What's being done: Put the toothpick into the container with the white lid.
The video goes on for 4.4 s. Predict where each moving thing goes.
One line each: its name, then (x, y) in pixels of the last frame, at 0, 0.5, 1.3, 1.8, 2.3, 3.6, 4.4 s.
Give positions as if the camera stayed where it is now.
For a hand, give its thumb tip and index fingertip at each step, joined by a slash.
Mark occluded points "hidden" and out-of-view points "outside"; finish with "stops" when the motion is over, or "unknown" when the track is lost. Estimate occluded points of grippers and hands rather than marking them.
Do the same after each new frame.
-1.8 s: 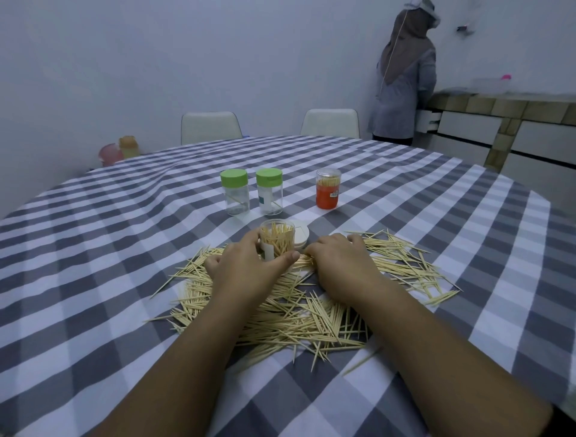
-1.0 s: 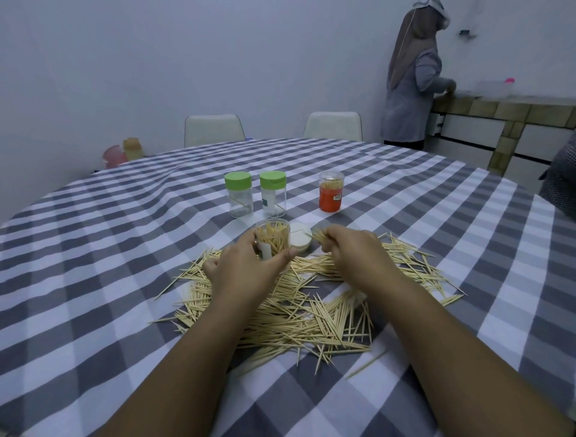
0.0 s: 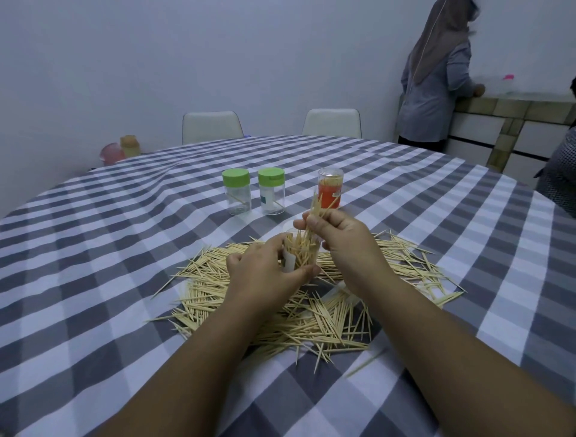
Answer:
clear toothpick container: (300, 254) (299, 252) (305, 258) (301, 258) (299, 257) (289, 249) (283, 250)
bunch of toothpicks: (312, 221) (302, 240) hidden hidden hidden hidden hidden
left hand: (318, 258)/(300, 236) (317, 255)/(299, 244) (324, 268)/(308, 237) (320, 264)/(306, 241) (319, 263)/(296, 236) (309, 253)/(280, 231) (302, 251)/(274, 234)
right hand: (312, 215)/(300, 214) (301, 216)/(292, 196) (306, 214)/(309, 187) (298, 222)/(293, 229) (301, 229)/(298, 231) (321, 270)/(311, 243) (331, 232)/(320, 229)

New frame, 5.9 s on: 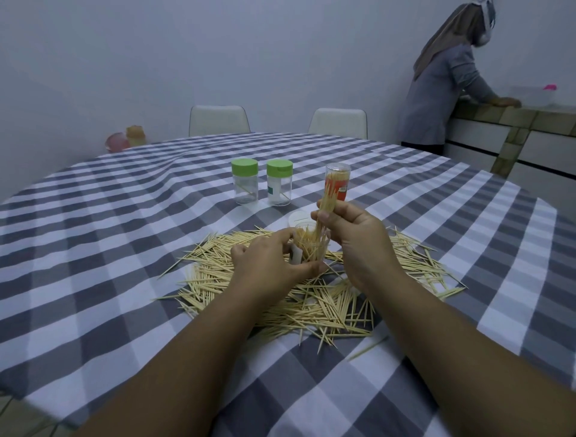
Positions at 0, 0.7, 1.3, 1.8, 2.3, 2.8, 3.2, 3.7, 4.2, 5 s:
bunch of toothpicks: (326, 212) (312, 236) hidden hidden hidden hidden hidden hidden hidden hidden
bunch of toothpicks: hidden hidden hidden hidden hidden (331, 217) (349, 210) (347, 198) (316, 224) hidden
left hand: (327, 255)/(303, 231) (324, 254)/(304, 233) (327, 252)/(307, 237) (326, 253)/(305, 233) (323, 250)/(301, 231) (322, 249)/(300, 233) (326, 252)/(305, 235) (331, 255)/(309, 239) (328, 251)/(307, 241) (303, 248)/(307, 236)
right hand: (319, 213)/(316, 202) (313, 213)/(302, 191) (323, 206)/(305, 204) (367, 269)/(341, 234) (348, 250)/(342, 244) (340, 224)/(331, 226) (349, 206)/(338, 207) (344, 195)/(329, 196) (302, 218)/(294, 224) (290, 234)/(285, 207)

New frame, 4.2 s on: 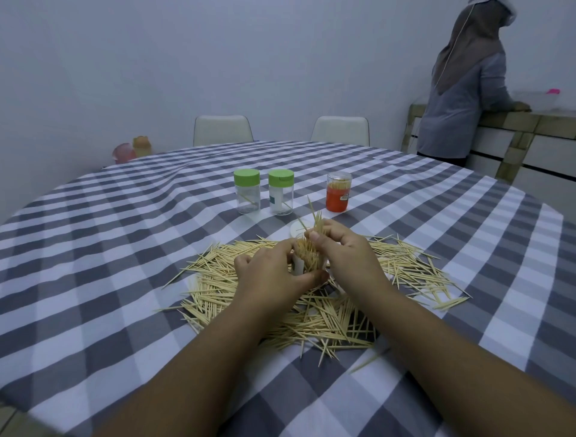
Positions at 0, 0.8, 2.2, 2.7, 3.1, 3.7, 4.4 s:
bunch of toothpicks: hidden hidden hidden hidden hidden (348, 221) (330, 221)
left hand: (329, 261)/(309, 251) (304, 258)/(308, 246) (331, 265)/(309, 250) stops
right hand: (303, 228)/(295, 234) (291, 244)/(286, 217) (358, 242)/(337, 221) (382, 260)/(366, 228) (376, 258)/(369, 253) (352, 223)/(340, 222) (328, 217)/(319, 213)

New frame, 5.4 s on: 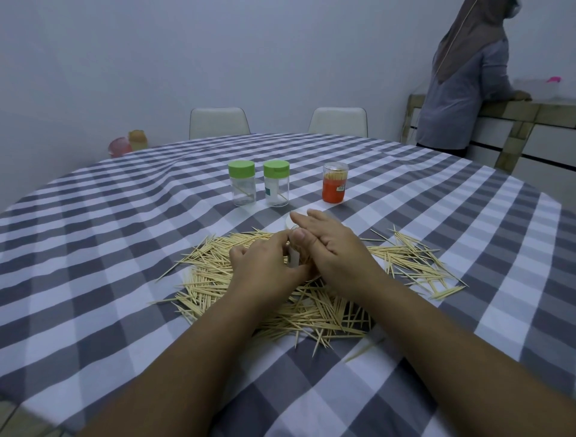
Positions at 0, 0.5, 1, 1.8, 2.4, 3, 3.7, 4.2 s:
bunch of toothpicks: hidden hidden hidden (362, 228) (344, 203) (311, 234) hidden hidden
left hand: (314, 251)/(304, 233) (327, 257)/(307, 239) (327, 258)/(304, 243) (327, 257)/(305, 242) (328, 257)/(307, 239) (324, 254)/(303, 246) (319, 254)/(304, 243) (328, 257)/(307, 240)
right hand: (297, 227)/(290, 207) (354, 229)/(329, 212) (402, 259)/(390, 260) (381, 228)/(369, 228) (344, 195)/(331, 196) (311, 218)/(312, 185) (309, 222)/(297, 193) (334, 224)/(319, 207)

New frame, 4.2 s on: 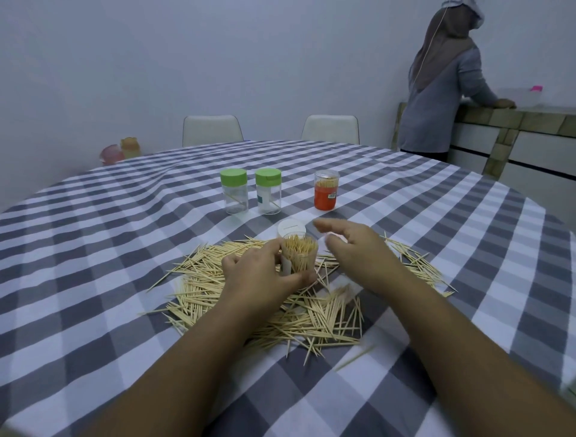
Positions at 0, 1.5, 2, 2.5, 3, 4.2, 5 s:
clear toothpick container: (299, 256) (267, 235) (266, 233) (267, 236) (268, 237) (277, 247) (282, 258)
bunch of toothpicks: hidden hidden hidden hidden (315, 229) (283, 239) hidden
left hand: (319, 264)/(298, 247) (287, 234)/(261, 228) (287, 233)/(259, 226) (289, 236)/(259, 226) (287, 238)/(260, 227) (294, 249)/(275, 225) (299, 256)/(296, 240)
right hand: (325, 232)/(310, 215) (283, 256)/(281, 240) (291, 268)/(288, 247) (291, 266)/(295, 245) (331, 232)/(317, 227) (300, 260)/(288, 232) (283, 230)/(265, 202)

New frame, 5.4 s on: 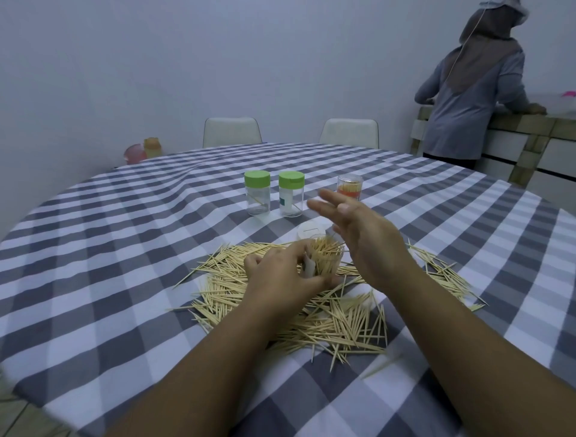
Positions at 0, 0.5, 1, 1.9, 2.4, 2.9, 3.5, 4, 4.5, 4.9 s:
clear toothpick container: (323, 259) (314, 254) (305, 258) (307, 252) (309, 255) (299, 249) (300, 252) (304, 256) stops
white lid: (311, 232) (311, 232) (311, 232) (311, 232) (311, 232) (303, 225) (296, 219) (301, 233) (308, 228) (313, 229)
left hand: (346, 270)/(323, 247) (333, 259)/(313, 245) (315, 254)/(311, 243) (326, 255)/(305, 240) (326, 256)/(307, 238) (311, 256)/(289, 226) (318, 254)/(299, 246) (318, 257)/(305, 250) stops
right hand: (333, 206)/(311, 192) (328, 237)/(314, 219) (309, 236)/(295, 209) (327, 221)/(302, 216) (323, 217)/(297, 223) (297, 261)/(280, 221) (301, 231)/(294, 211) (305, 246)/(282, 219) (285, 250)/(295, 195) (282, 240)/(310, 179)

